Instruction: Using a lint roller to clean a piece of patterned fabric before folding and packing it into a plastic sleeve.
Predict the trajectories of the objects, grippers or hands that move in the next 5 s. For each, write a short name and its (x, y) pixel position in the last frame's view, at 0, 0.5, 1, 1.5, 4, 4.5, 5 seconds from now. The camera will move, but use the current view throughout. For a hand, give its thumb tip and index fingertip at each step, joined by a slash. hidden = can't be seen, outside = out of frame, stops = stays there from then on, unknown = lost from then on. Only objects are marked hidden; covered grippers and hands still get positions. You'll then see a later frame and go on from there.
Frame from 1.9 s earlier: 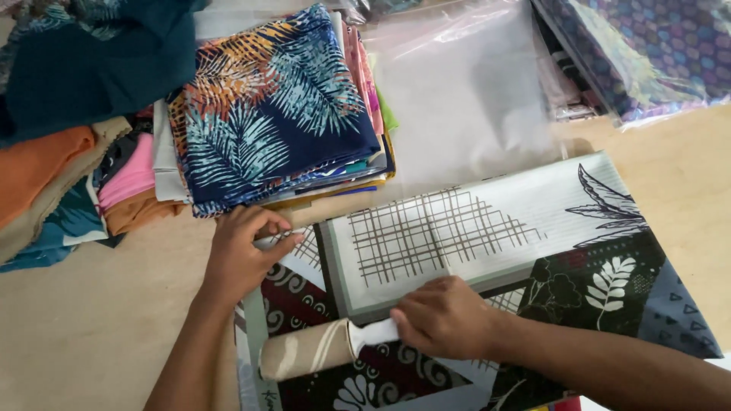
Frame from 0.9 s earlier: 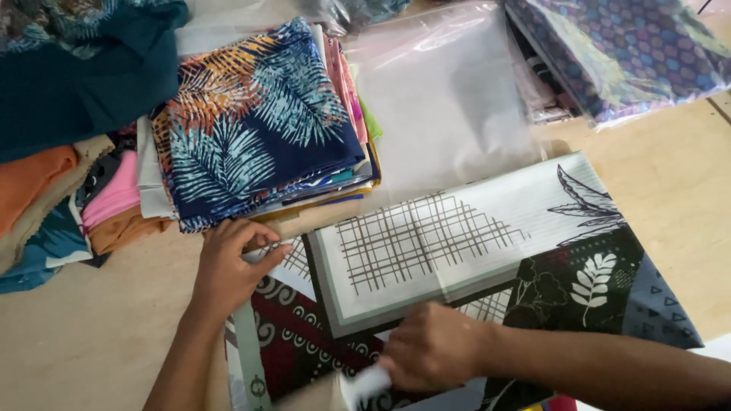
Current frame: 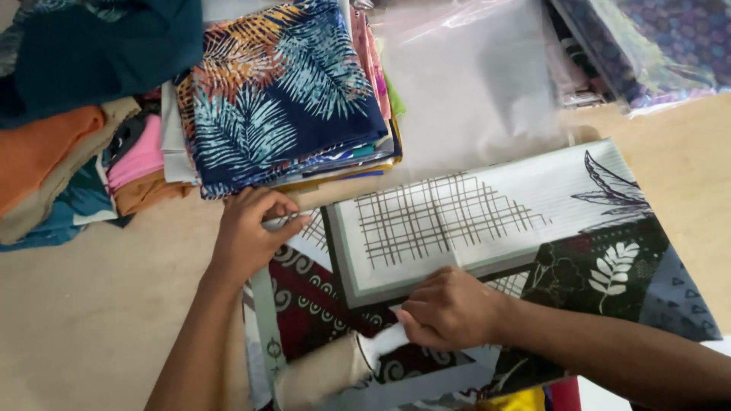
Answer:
lint roller with white handle: (340, 364) (509, 322) (678, 159) (304, 93) (389, 128) (389, 128) (353, 80)
left hand: (308, 220)/(293, 217) (335, 246)/(317, 194) (317, 243)/(302, 200) (279, 232)/(265, 221) outside (262, 213)/(267, 205) (285, 217)/(284, 208)
right hand: (398, 317)/(424, 325) (567, 385)/(566, 369) (675, 222)/(651, 224) (351, 116)/(353, 88) unknown

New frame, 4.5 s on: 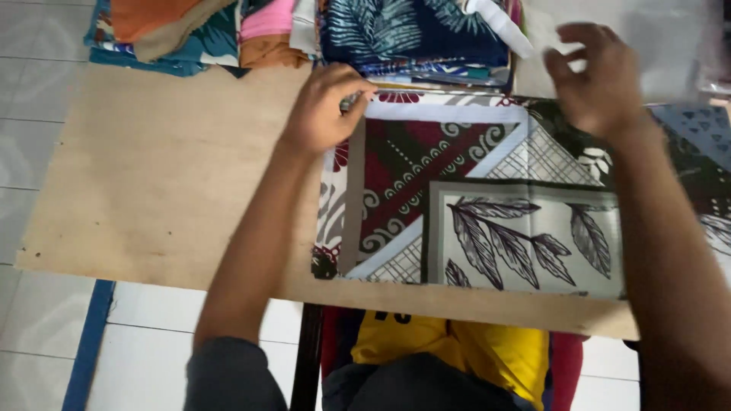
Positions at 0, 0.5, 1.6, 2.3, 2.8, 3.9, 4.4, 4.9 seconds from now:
lint roller with white handle: (485, 9) outside (433, 167) (429, 183) (417, 111) (422, 128) (425, 121) (416, 155)
left hand: (370, 94)/(376, 89) (392, 101)/(388, 98) (505, 281)/(516, 280) (509, 283)/(512, 281) (505, 283)/(512, 283) (514, 289)/(525, 278) stops
right hand: (553, 54)/(561, 38) (538, 27)/(553, 42) (463, 153)/(481, 138) (460, 168)/(476, 148) (450, 134)/(475, 126) (461, 139)/(482, 121) (462, 137)/(485, 132) (455, 148)/(477, 140)

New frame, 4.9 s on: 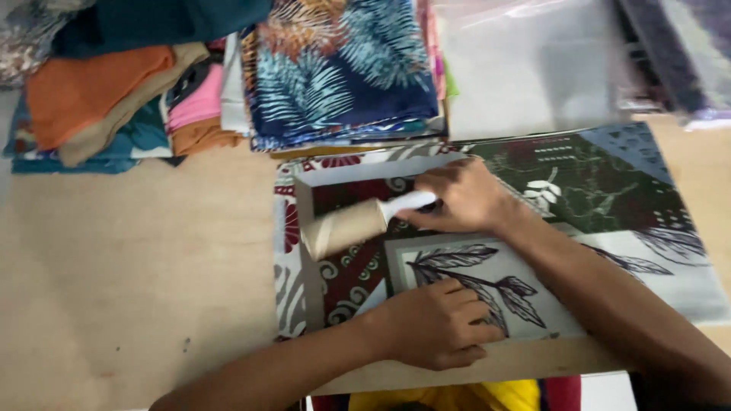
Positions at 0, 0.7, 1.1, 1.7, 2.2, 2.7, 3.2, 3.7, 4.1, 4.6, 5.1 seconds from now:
lint roller with white handle: (363, 221) (375, 221) (382, 227) (372, 138) (380, 264) (368, 289) (374, 283) (427, 183) (395, 213) (421, 162) (429, 252)
left hand: (484, 353)/(495, 334) (485, 345)/(492, 332) (485, 346)/(494, 331) (487, 351)/(498, 331) (324, 178)/(319, 171) (335, 181)/(321, 168) (333, 179)/(321, 167) (473, 352)/(452, 363) (480, 387)/(474, 381) (480, 389)/(483, 380) (480, 390)/(483, 384)
right hand: (401, 207)/(423, 194) (408, 211)/(421, 191) (411, 210)/(422, 192) (414, 164)/(427, 146) (425, 276)/(437, 251) (418, 301)/(426, 279) (421, 296)/(431, 272) (470, 192)/(480, 218) (442, 197)/(455, 204) (481, 157)/(502, 193) (474, 193)/(486, 215)

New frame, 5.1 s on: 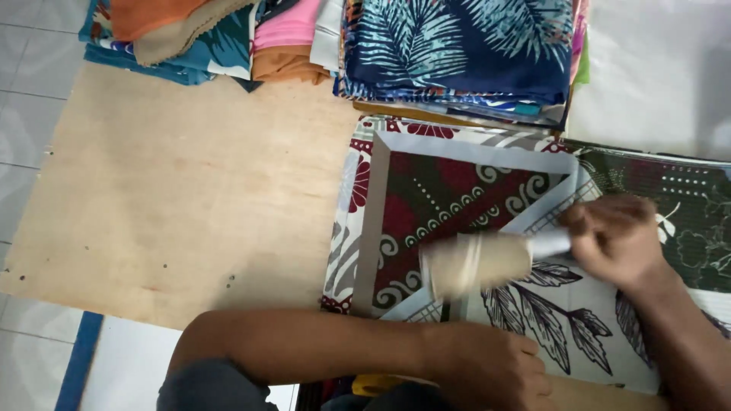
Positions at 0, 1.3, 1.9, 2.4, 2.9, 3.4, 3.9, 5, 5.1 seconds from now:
lint roller with white handle: (500, 258) (492, 220) (507, 160) (480, 204) (506, 188) (502, 186) (505, 203) (523, 217) (511, 219)
left hand: outside/(525, 410) outside/(563, 410) outside/(564, 410) (534, 410)/(554, 398) (525, 404)/(577, 389) (526, 394)/(571, 385) (531, 399)/(568, 393) outside/(561, 404) outside/(565, 404)
right hand: (580, 210)/(579, 236) (547, 226)/(566, 218) (561, 187)/(584, 167) (524, 221)/(528, 187) (538, 204)/(546, 188) (533, 205)/(539, 184) (537, 216)/(544, 200) (554, 217)/(557, 198) (544, 218)/(544, 203)

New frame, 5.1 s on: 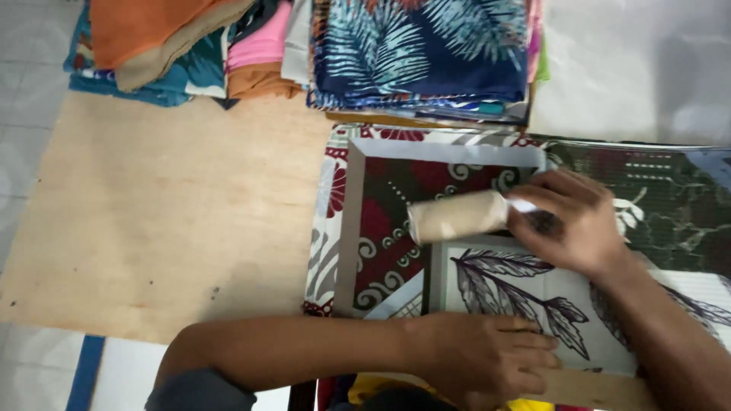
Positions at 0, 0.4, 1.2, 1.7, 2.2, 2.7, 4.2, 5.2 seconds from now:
lint roller with white handle: (480, 212) (531, 143) (432, 326) (422, 315) (416, 322) (435, 259) (440, 332) (434, 324)
left hand: (506, 408)/(545, 390) (467, 218)/(482, 217) (425, 160)/(428, 144) (423, 160)/(428, 145) (422, 160)/(427, 144) (413, 148)/(414, 145) (424, 191)/(412, 173) (424, 165)/(409, 98)
right hand: (510, 209)/(509, 194) (556, 174)/(564, 158) (462, 305)/(458, 295) (453, 305)/(456, 291) (451, 313)/(455, 306) (466, 264)/(463, 249) (471, 322)/(474, 299) (470, 322)/(459, 297)

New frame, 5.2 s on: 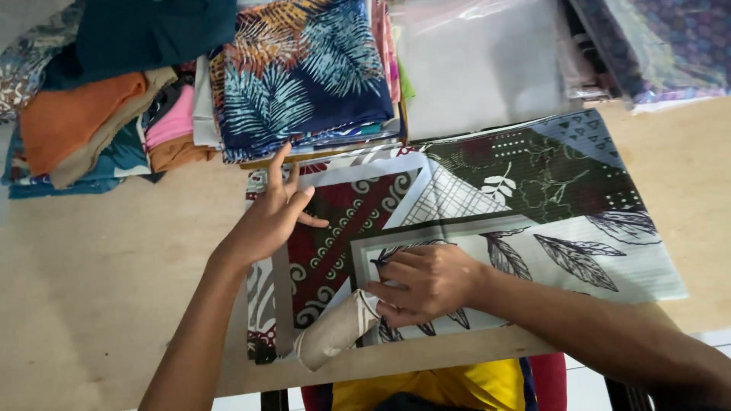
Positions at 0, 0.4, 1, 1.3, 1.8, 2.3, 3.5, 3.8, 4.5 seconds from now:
lint roller with white handle: (352, 320) (351, 317) (346, 302) (344, 260) (355, 238) (372, 216) (330, 253) (320, 268) (295, 308)
left hand: (309, 190)/(290, 141) (315, 199)/(297, 144) (294, 186)/(300, 163) (293, 179)/(292, 168) (282, 175)/(286, 161) (278, 174)/(284, 162) (284, 178)/(285, 163) stops
right hand: (381, 309)/(371, 291) (380, 306)/(371, 288) (372, 292)/(362, 273) (369, 261)/(363, 247) (381, 254)/(378, 231) (395, 231)/(390, 208) (365, 269)/(372, 260) (365, 283)/(351, 255) (354, 293)/(328, 283)

